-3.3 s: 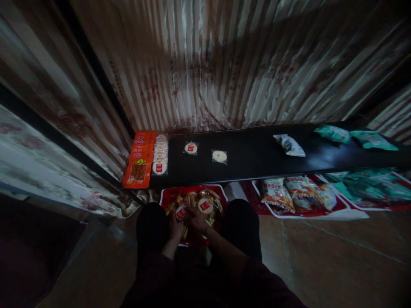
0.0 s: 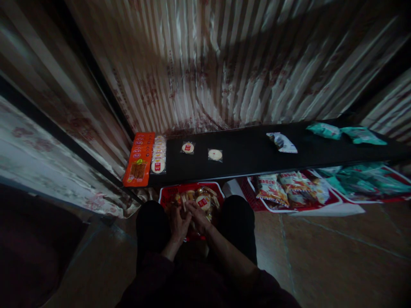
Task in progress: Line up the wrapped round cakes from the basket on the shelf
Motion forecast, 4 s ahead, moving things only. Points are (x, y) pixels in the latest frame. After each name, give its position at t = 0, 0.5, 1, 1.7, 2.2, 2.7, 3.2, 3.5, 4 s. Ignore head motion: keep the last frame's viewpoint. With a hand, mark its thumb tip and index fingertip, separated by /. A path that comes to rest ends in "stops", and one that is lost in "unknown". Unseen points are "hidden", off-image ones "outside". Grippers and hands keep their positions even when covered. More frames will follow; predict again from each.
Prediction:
left hand: (190, 213)/(184, 207) (182, 208)/(180, 207) (177, 211)/(179, 211) (176, 213)/(178, 210) unknown

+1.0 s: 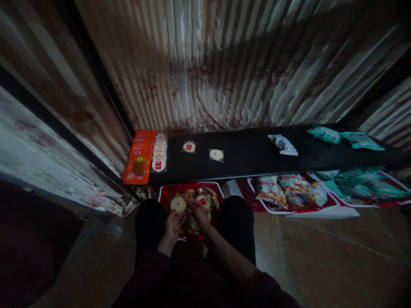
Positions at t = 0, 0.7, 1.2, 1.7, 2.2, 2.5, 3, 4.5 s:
wrapped round cake with red label: (178, 204) (179, 206) (180, 206) (181, 203) (183, 203) (184, 204) (184, 203) (163, 180)
right hand: (188, 204)/(188, 201) (187, 203)/(185, 203) (188, 209)/(187, 205) (187, 209)/(186, 206) (188, 203)/(184, 204) (192, 203)/(187, 208) (191, 204)/(188, 203) (170, 182)/(169, 181)

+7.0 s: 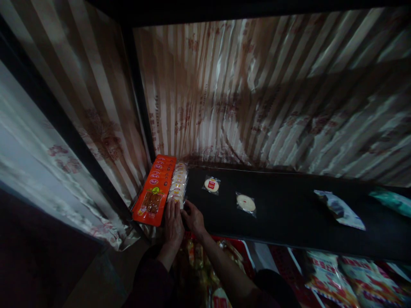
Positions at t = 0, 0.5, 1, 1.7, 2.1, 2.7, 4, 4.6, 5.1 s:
wrapped round cake with red label: (221, 300) (221, 300) (221, 300) (221, 300) (221, 300) (221, 300) (207, 304) (204, 306) (203, 303)
left hand: (177, 214)/(178, 201) (178, 210)/(178, 197) (178, 209)/(178, 194) (179, 208)/(179, 194) (179, 208)/(180, 194) (185, 228)/(182, 213) (188, 284)/(188, 266) (191, 288)/(192, 281) unknown
right hand: (183, 211)/(184, 201) (185, 199)/(187, 194) (186, 191)/(186, 187) (187, 185)/(187, 181) (188, 191)/(188, 187) (199, 228)/(195, 221) (222, 282)/(216, 274) (214, 288)/(209, 283) unknown

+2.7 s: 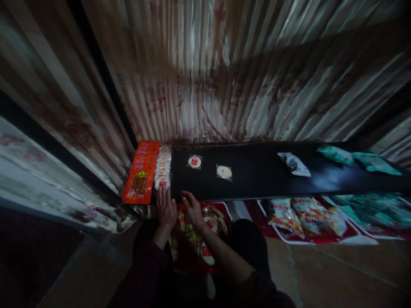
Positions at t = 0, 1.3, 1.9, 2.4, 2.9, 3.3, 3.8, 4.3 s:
wrapped round cake with red label: (207, 252) (197, 253) (195, 255) (194, 253) (193, 252) (195, 253) (195, 251) (190, 244)
left hand: (172, 200)/(168, 188) (181, 243)/(180, 230) (183, 245)/(184, 240) unknown
right hand: (184, 197)/(181, 193) (208, 234)/(203, 230) (200, 240)/(197, 238) unknown

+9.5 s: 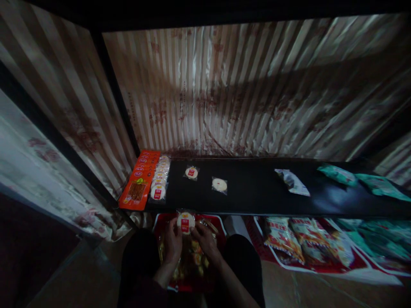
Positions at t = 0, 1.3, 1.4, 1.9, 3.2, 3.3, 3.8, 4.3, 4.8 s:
wrapped round cake with red label: (186, 223) (180, 187) (180, 187) (178, 180) (181, 169) (180, 168) (178, 164) (178, 161) (177, 160)
wrapped round cake with red label: (191, 173) (191, 173) (191, 173) (191, 173) (191, 173) (191, 173) (198, 168) stops
left hand: (178, 227)/(178, 219) (179, 201)/(177, 190) (179, 201)/(176, 189) (179, 195)/(176, 184) (180, 181)/(180, 175) (179, 180)/(179, 174) (178, 176)/(179, 169) stops
right hand: (191, 226)/(187, 224) (186, 190)/(186, 188) (186, 190)/(186, 187) (184, 183)/(184, 179) (186, 171)/(185, 171) (185, 170)/(184, 170) (184, 167)/(183, 165) (183, 164)/(182, 162) (183, 162)/(183, 163)

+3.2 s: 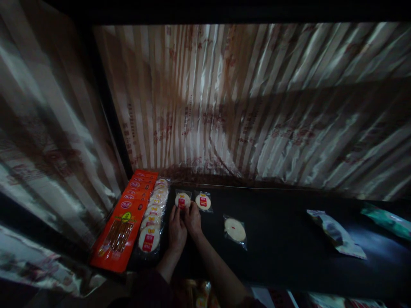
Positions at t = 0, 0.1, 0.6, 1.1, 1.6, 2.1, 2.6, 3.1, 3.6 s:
wrapped round cake with red label: (182, 201) (181, 199) (179, 192) (178, 188) stops
left hand: (179, 218)/(180, 208) (179, 216)/(179, 206) (177, 209)/(179, 198) (178, 206)/(179, 196) (177, 206)/(179, 195) (178, 206)/(179, 195) (179, 207)/(178, 198) (182, 232)/(186, 220) (181, 274)/(184, 254)
right hand: (188, 205)/(187, 203) (187, 203)/(186, 201) (185, 196)/(184, 194) (184, 192)/(183, 189) (184, 190)/(184, 190) (184, 193)/(183, 192) (188, 205)/(184, 202) (191, 229)/(185, 228) (190, 271)/(182, 268)

